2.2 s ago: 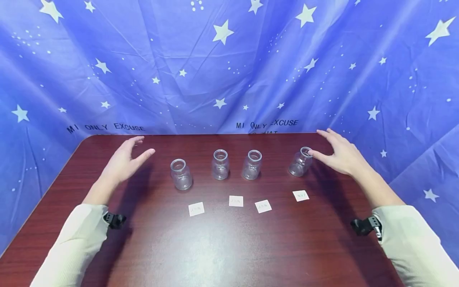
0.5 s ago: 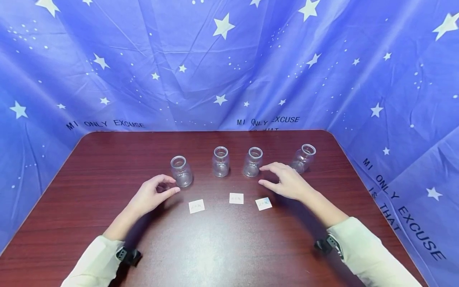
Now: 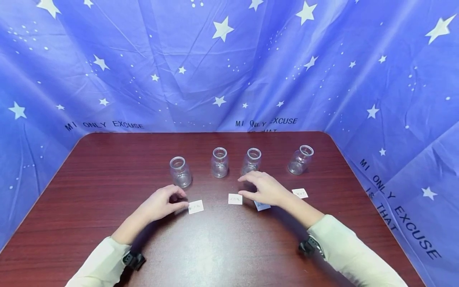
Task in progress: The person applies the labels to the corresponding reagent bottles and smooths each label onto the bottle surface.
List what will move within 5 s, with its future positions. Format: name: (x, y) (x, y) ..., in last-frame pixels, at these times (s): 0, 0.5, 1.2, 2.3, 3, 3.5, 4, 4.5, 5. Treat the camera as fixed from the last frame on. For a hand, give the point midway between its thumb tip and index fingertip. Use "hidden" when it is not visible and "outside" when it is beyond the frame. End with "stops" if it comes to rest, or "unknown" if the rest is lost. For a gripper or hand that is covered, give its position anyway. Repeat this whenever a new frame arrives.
white adhesive label with writing: (196, 206) (196, 206) (195, 207) (196, 207) (202, 201) (206, 199) (208, 195) stops
left hand: (188, 203) (193, 209) (193, 209) (194, 210) (195, 208) (200, 206) (204, 204) (211, 204) (213, 202)
right hand: (243, 187) (221, 199) (203, 207) (203, 208) (210, 202) (214, 201) stops

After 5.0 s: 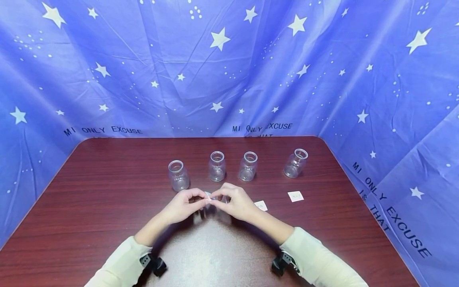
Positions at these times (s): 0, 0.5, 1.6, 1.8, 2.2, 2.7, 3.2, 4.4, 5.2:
white adhesive label with writing: (208, 196) (211, 197) (216, 190) (218, 189) (220, 189) (219, 192) (217, 195) (212, 196) (214, 192)
pale label backing paper: hidden (208, 198) (208, 197) (207, 197) (200, 203) (200, 207) stops
left hand: (211, 203) (210, 203) (204, 205) (201, 207) (195, 212) (192, 213) (195, 209) (211, 197) (208, 195)
right hand: (213, 202) (218, 199) (226, 191) (228, 190) (230, 190) (228, 193) (227, 194) (220, 202) (220, 201)

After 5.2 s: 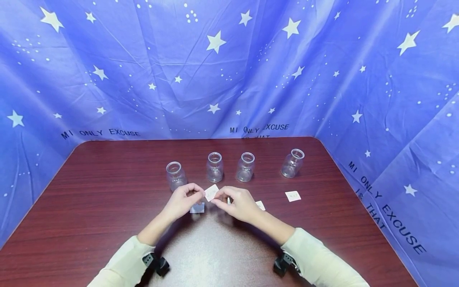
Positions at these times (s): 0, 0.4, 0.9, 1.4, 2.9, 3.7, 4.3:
white adhesive label with writing: (212, 192) (212, 196) (209, 195) (203, 194) (181, 189) (178, 185) (177, 186)
left hand: (206, 196) (207, 198) (205, 197) (198, 195) (176, 192) (173, 189) (173, 188)
right hand: (218, 201) (222, 193) (220, 196) (213, 195) (191, 188) (187, 186) (186, 185)

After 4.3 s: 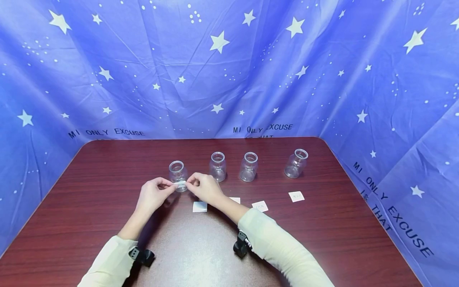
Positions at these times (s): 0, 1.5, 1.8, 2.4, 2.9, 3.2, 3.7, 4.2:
right hand: (189, 184) (189, 179) (185, 176) (189, 174) (191, 173) (191, 174) (191, 178) (193, 179)

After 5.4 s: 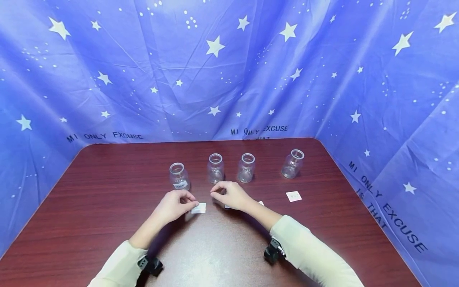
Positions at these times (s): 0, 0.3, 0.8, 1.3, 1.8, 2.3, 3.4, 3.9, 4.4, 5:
left hand: (198, 204) (208, 203) (221, 203) (227, 205) (227, 205) (228, 206) (227, 204) (226, 202) (228, 205) (230, 205)
right hand: (214, 195) (223, 196) (235, 197) (240, 204) (239, 206) (239, 206) (240, 200) (239, 196) (232, 202) (231, 203)

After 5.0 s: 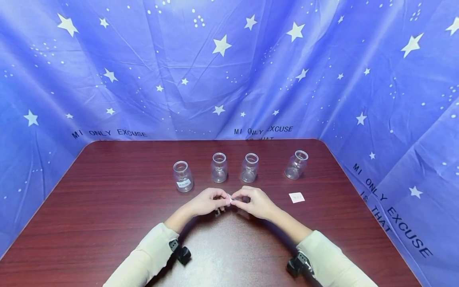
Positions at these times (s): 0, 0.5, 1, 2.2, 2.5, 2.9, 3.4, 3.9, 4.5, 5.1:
white adhesive label with writing: (231, 199) (231, 197) (231, 197) (235, 190) (235, 189) (237, 188) (240, 186) (242, 185) (242, 186) (240, 188)
left hand: (233, 204) (233, 203) (232, 201) (229, 201) (229, 201) (230, 202) (229, 203) (228, 203) (224, 208) (222, 209)
right hand: (235, 203) (235, 202) (238, 199) (244, 191) (245, 190) (247, 188) (250, 186) (254, 185) (253, 186) (250, 188)

